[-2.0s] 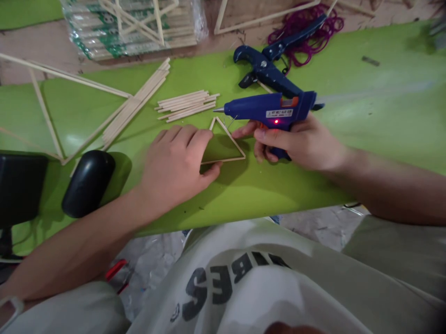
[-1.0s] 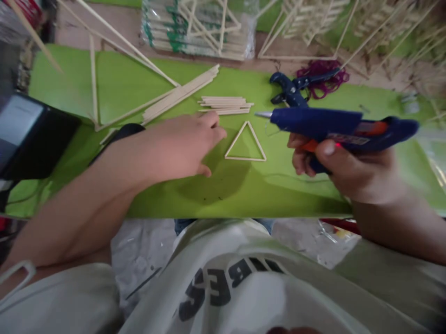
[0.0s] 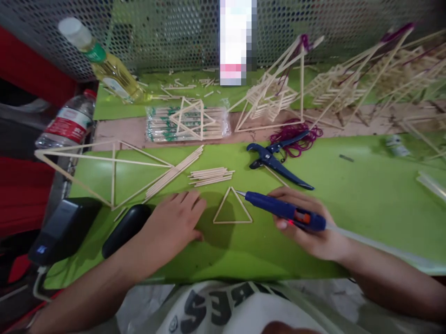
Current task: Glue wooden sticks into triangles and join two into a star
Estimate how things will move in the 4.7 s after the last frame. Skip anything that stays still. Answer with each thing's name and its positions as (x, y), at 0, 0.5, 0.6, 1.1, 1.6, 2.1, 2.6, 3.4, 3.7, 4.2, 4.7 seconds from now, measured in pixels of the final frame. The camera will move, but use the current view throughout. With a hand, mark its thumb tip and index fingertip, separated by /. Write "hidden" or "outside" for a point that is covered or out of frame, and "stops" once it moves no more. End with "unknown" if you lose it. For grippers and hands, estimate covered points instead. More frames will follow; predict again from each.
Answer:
blue hot glue gun: (286, 211) (279, 207) (279, 201) (280, 194) (278, 206) (281, 229) (269, 236) (254, 245) stops
left hand: (193, 229)/(199, 212) (198, 224)/(200, 206) (200, 223)/(201, 204) (201, 227)/(200, 204) (200, 228)/(200, 206) (202, 226)/(202, 205) (202, 226)/(204, 204) (201, 225)/(206, 206) (206, 226)/(208, 207) (209, 226)/(209, 206) (206, 222)/(207, 207)
right hand: (269, 220)/(275, 221) (270, 224)/(269, 211) (270, 217)/(267, 206) (275, 211)/(266, 201) (271, 224)/(263, 212) (274, 253)/(265, 225) unknown

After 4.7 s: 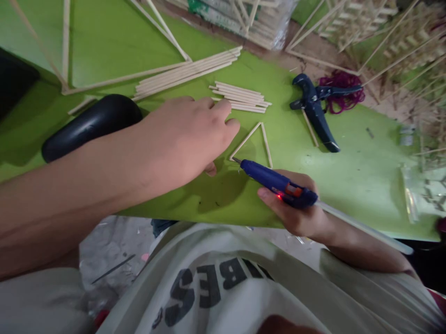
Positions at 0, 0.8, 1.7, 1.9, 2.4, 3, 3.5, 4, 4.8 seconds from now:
left hand: (216, 158)/(219, 141) (208, 154)/(215, 139) (203, 153)/(217, 137) (203, 158)/(216, 137) (203, 159)/(216, 138) (202, 157)/(216, 137) (202, 157)/(217, 137) (200, 155)/(215, 137) (201, 152)/(210, 138)

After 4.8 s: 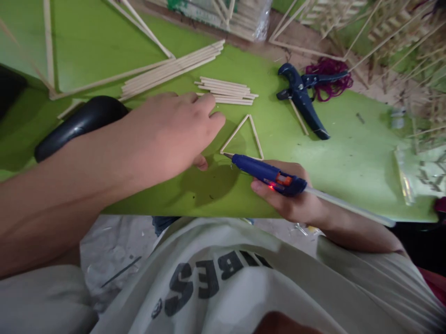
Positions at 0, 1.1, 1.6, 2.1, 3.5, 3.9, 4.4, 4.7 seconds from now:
blue hot glue gun: (270, 174) (263, 174) hidden hidden (303, 112) stops
left hand: (192, 149)/(201, 134) (199, 154)/(203, 137) (197, 153)/(200, 135) (197, 152)/(200, 132) (195, 154)/(211, 126) (199, 155)/(215, 125) stops

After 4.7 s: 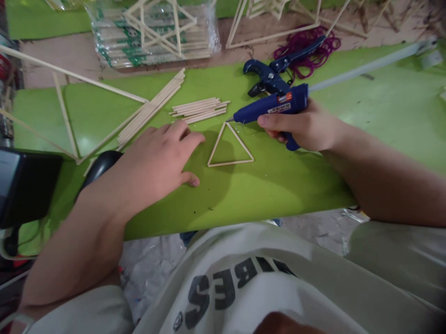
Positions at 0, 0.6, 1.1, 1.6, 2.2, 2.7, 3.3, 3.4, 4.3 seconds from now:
right hand: (246, 123)/(274, 129) (248, 124)/(273, 133) (250, 124)/(275, 132) (251, 123)/(275, 132) (251, 124)/(272, 132) (251, 125)/(271, 132) (254, 124)/(274, 131) (254, 124)/(274, 133) (249, 120)/(262, 127)

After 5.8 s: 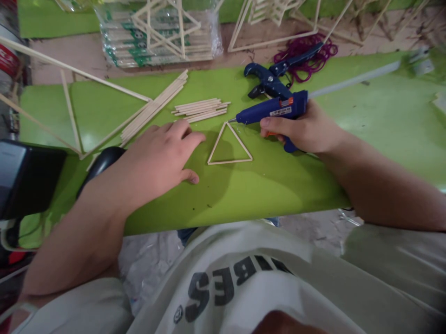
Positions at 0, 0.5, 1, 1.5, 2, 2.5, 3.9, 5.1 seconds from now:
blue hot glue gun: (276, 109) (312, 94) (389, 35) (377, 118) (365, 124) (369, 127) stops
left hand: (196, 172)/(203, 139) (191, 171)/(201, 139) (194, 170)/(201, 137) (194, 170)/(201, 137) (197, 172)/(203, 134) (218, 169)/(207, 143) (218, 164)/(212, 142) (218, 162)/(211, 143)
right hand: (252, 124)/(267, 129) (274, 108)/(282, 116) (395, 17)/(381, 30) (383, 114)/(374, 125) (387, 116)/(394, 127) (270, 136)/(281, 137) (241, 160)/(241, 144) (239, 161)/(239, 146)

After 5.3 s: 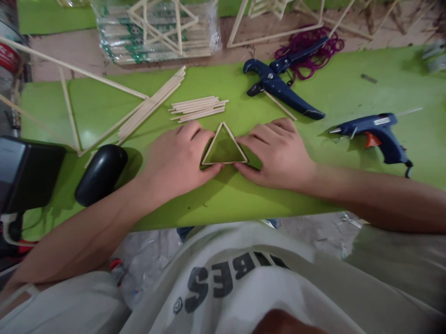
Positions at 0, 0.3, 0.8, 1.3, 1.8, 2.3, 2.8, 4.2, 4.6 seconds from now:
left hand: (216, 161)/(211, 140) (216, 159)/(219, 138) (217, 159)/(219, 140) (217, 159)/(221, 140) stops

